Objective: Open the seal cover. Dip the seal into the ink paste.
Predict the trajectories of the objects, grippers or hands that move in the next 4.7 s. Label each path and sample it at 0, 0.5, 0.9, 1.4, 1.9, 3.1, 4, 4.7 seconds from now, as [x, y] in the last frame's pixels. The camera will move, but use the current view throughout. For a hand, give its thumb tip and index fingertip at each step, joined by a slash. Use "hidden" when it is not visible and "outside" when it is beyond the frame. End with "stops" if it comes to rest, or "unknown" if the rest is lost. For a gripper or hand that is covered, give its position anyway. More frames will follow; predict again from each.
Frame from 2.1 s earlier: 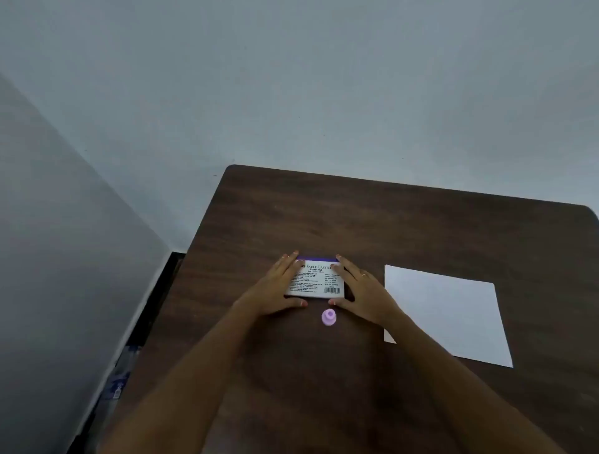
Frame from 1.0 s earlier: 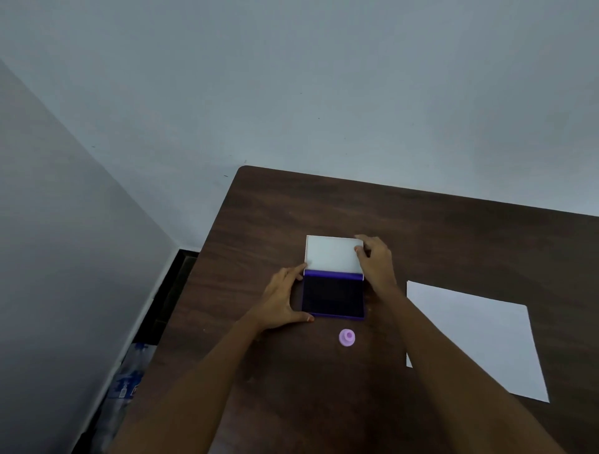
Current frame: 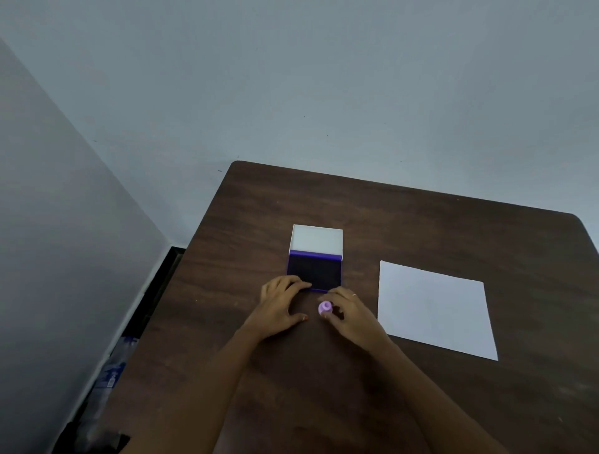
small pink seal stamp: [325, 307] [322, 296] [332, 283] [339, 279] [348, 279] [315, 267] [310, 269] [372, 264]
round seal cover with yellow smiley: hidden [315, 302] [321, 286] [330, 278] [305, 311] stops
left hand: [306, 315]/[310, 281] [320, 312]/[320, 294] [324, 294]/[322, 278] [334, 284]/[330, 268] [305, 319]/[310, 301] [299, 291]/[289, 251] [299, 291]/[287, 252] [318, 272]/[313, 246]
right hand: [320, 310]/[320, 299] [322, 299]/[316, 295] [327, 284]/[326, 281] [340, 280]/[332, 274] [348, 281]/[344, 274] [310, 267]/[314, 263] [305, 283]/[311, 267] [370, 260]/[371, 257]

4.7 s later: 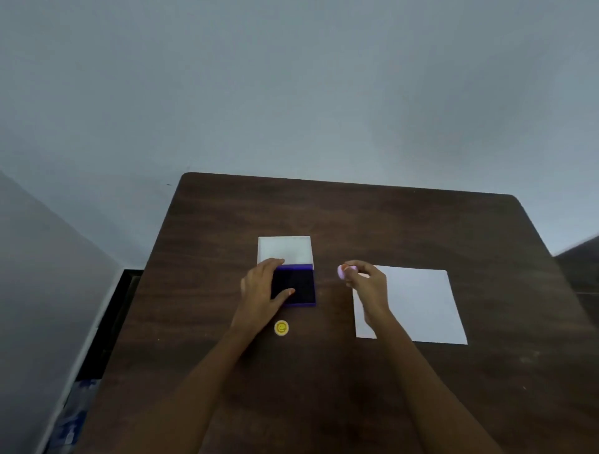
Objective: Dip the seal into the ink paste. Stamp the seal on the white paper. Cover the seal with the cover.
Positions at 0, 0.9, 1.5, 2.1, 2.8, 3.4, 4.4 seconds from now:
small pink seal stamp: [344, 271] [359, 271] [356, 271] [356, 271] [399, 273] [339, 306] [306, 305]
round seal cover with yellow smiley: [281, 328] [281, 328] [281, 328] [281, 328] [281, 328] [281, 328] [288, 305]
left hand: [291, 287]/[282, 260] [358, 304]/[352, 270] [358, 304]/[354, 272] [356, 304]/[353, 274] [355, 302]/[351, 270] [296, 281]/[300, 266] [291, 308]/[291, 297]
right hand: [342, 267]/[343, 264] [360, 268]/[363, 266] [359, 270]/[359, 265] [356, 285]/[360, 271] [401, 271]/[400, 275] [341, 302]/[341, 300] [306, 303]/[308, 297]

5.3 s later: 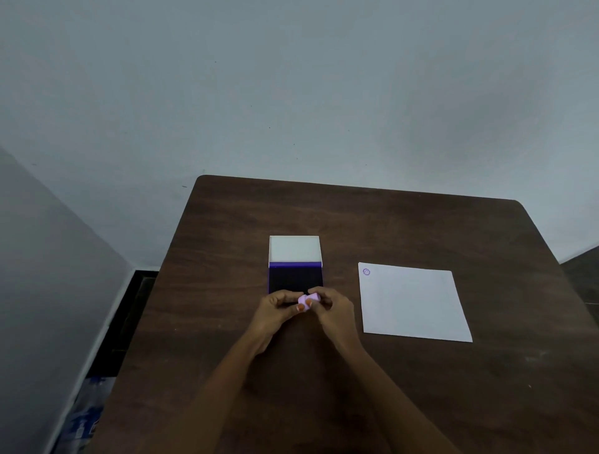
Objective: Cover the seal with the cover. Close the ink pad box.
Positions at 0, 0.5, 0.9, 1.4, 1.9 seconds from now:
small pink seal stamp: [312, 300] [310, 311] [303, 317] stops
left hand: [305, 307]/[308, 296] [306, 312]/[309, 304] [281, 285]/[285, 284] [264, 246]/[259, 246] [268, 252]/[267, 243]
right hand: [307, 299]/[308, 292] [303, 311]/[301, 305] [298, 318]/[296, 305] [325, 243]/[327, 244] [319, 247]/[320, 242]

